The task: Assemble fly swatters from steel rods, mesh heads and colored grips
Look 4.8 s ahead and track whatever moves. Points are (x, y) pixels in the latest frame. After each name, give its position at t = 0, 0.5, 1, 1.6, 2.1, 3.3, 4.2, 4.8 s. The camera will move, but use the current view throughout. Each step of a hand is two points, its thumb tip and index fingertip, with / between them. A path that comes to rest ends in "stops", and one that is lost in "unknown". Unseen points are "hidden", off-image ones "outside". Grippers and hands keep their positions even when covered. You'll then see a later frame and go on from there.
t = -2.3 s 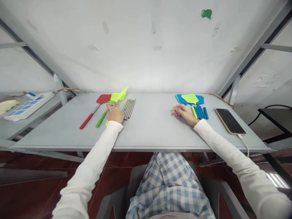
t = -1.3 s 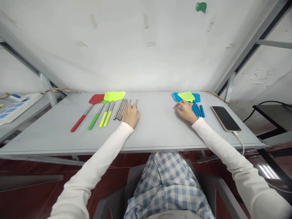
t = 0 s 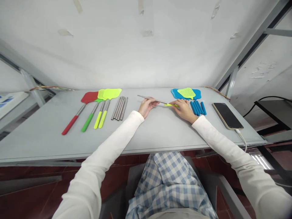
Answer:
steel rod: (152, 100) (153, 99) (153, 99) (155, 102) (147, 94) (163, 99) stops
yellow grip: (172, 105) (169, 106) (172, 103) (171, 105) (149, 109) hidden hidden hidden
yellow mesh head: (187, 93) (187, 93) (187, 93) (187, 93) (185, 93) (182, 86) (183, 89) (184, 89)
left hand: (154, 100)/(153, 100) (155, 99)/(154, 98) (153, 98)/(153, 97) (162, 104)/(163, 102) (149, 91)/(149, 99) (157, 103)/(157, 104) (156, 104)/(158, 103) (154, 101)/(157, 102)
right hand: (172, 105)/(170, 105) (171, 105)/(169, 104) (174, 103)/(171, 101) (170, 106)/(169, 103) (181, 100)/(186, 93) (178, 95)/(178, 91) (176, 98)/(176, 98) (170, 101)/(167, 104)

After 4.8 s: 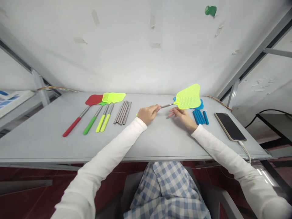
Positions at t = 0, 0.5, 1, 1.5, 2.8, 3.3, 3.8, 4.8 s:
steel rod: (165, 106) (161, 109) (120, 100) (113, 109) (119, 109) stops
yellow grip: hidden (133, 114) (100, 121) hidden (113, 121) stops
yellow mesh head: (188, 97) (182, 105) (133, 86) (118, 97) (126, 97) stops
steel rod: (128, 113) (128, 113) (128, 113) (128, 113) hidden hidden hidden (162, 112)
left hand: (159, 108)/(161, 108) (155, 111)/(156, 111) (118, 106)/(118, 102) (111, 117)/(112, 114) (132, 114)/(130, 112) (142, 113)/(139, 109) (143, 109)/(141, 106) (163, 110)/(161, 107)
right hand: (174, 109)/(171, 111) (185, 102)/(182, 99) (180, 107)/(178, 102) (177, 112)/(174, 108) (180, 111)/(176, 109) (188, 108)/(187, 107) (179, 114)/(179, 110) (174, 116)/(173, 115)

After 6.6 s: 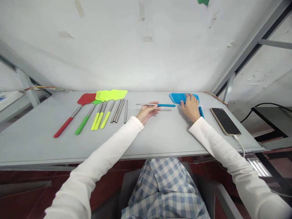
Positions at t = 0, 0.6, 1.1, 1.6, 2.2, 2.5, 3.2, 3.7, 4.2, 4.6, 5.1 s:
steel rod: (150, 105) (146, 102) (154, 95) (165, 108) (164, 105) (164, 106) (163, 107) (139, 92) (110, 104) (115, 106) (115, 106)
blue grip: (167, 105) (161, 105) (148, 116) hidden hidden hidden hidden hidden (100, 121) (109, 121) (109, 121)
blue mesh head: (192, 97) (190, 98) (177, 96) (180, 95) (181, 95) (183, 96) (183, 98) (152, 75) (117, 94) (120, 94) (120, 94)
left hand: (158, 106)/(158, 103) (152, 99)/(152, 103) (155, 99)/(158, 103) (160, 113)/(161, 107) (158, 110)/(159, 105) (157, 109)/(159, 106) (158, 111)/(161, 106) (136, 100)/(136, 92) (114, 108)/(112, 104) (126, 110)/(121, 108) (129, 111)/(123, 108)
right hand: (182, 101)/(184, 95) (189, 100)/(189, 99) (186, 95)/(184, 96) (178, 103)/(182, 101) (177, 102)/(180, 101) (175, 104)/(179, 102) (174, 105)/(175, 103) (174, 105)/(174, 104) (174, 107)/(175, 105) stops

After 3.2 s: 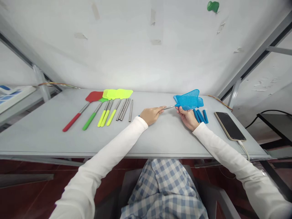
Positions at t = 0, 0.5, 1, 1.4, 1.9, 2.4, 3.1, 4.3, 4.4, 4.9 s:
steel rod: (168, 108) (146, 92) (117, 102) (121, 105) stops
blue grip: hidden hidden (106, 118) (115, 118) stops
blue mesh head: (188, 100) (159, 76) (123, 94) (127, 94) stops
steel rod: hidden hidden hidden hidden (135, 106) (137, 106) (149, 111) (153, 102) stops
blue grip: hidden hidden hidden (196, 115) (196, 115) hidden hidden (173, 105) stops
left hand: (163, 111)/(165, 107) (142, 100)/(142, 92) (120, 107)/(118, 103) (131, 109)/(126, 107) (134, 110)/(128, 107) (137, 110)/(135, 109) (148, 113)/(148, 110) (154, 101)/(151, 101) stops
right hand: (179, 107)/(180, 105) (179, 107)/(179, 106) (179, 109)/(179, 107) (179, 109)/(179, 107) (178, 109)/(178, 108) (191, 108)/(190, 108) (183, 115)/(176, 111) (176, 106)/(173, 105) stops

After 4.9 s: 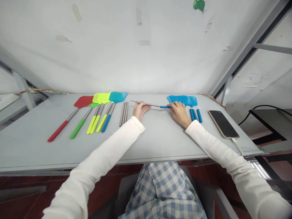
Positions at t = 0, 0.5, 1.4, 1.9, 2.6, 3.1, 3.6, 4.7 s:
steel rod: (147, 105) (147, 103) (143, 100) (161, 100) (160, 104) stops
blue grip: (167, 107) (167, 108) (151, 112) (149, 108) (149, 110) (151, 111) (150, 111) hidden
blue mesh head: (175, 99) (175, 99) (174, 100) (173, 104) (175, 99) (181, 97) stops
left hand: (146, 104)/(143, 103) (146, 103)/(143, 102) (148, 98)/(148, 105) (157, 106)/(156, 107) (155, 108)/(153, 108) stops
right hand: (171, 108)/(167, 106) (169, 109)/(167, 107) (172, 106)/(173, 101) (171, 110)/(175, 105) (182, 97)/(180, 99) (178, 100)/(183, 102) (176, 102)/(181, 102) (173, 104)/(180, 110)

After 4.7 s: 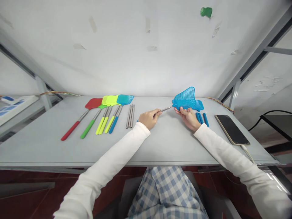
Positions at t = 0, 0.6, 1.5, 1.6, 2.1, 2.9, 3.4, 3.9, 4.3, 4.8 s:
steel rod: (166, 109) (157, 108) (123, 112) stops
blue grip: hidden (144, 117) (116, 126) stops
blue mesh head: (185, 100) (175, 94) (129, 100) stops
steel rod: (133, 116) (133, 116) (133, 116) (135, 115) (155, 114) (162, 118) (158, 109) (155, 108) stops
blue grip: (198, 119) (198, 119) (198, 119) (198, 119) (198, 119) (175, 118) (173, 116) (175, 114) (174, 115) (171, 111)
pair of steel rods: (130, 116) (130, 116) (130, 116) (132, 115) (152, 112) (154, 120) (154, 122) (162, 121) stops
left hand: (160, 113)/(160, 112) (149, 113)/(147, 112) (133, 115)/(127, 112) (135, 116)/(131, 114) (154, 116)/(154, 114) (161, 119)/(163, 116) (155, 107)/(157, 107) (151, 107)/(153, 107) (158, 109)/(160, 108) (161, 107)/(162, 108)
right hand: (179, 107)/(185, 114) (176, 110)/(175, 111) (172, 117)/(172, 116) (172, 116)/(172, 116) (181, 112)/(179, 112) (177, 119)/(172, 112) (174, 117)/(172, 116) (176, 115)/(172, 114) (173, 115)/(172, 113) (177, 112)/(173, 109)

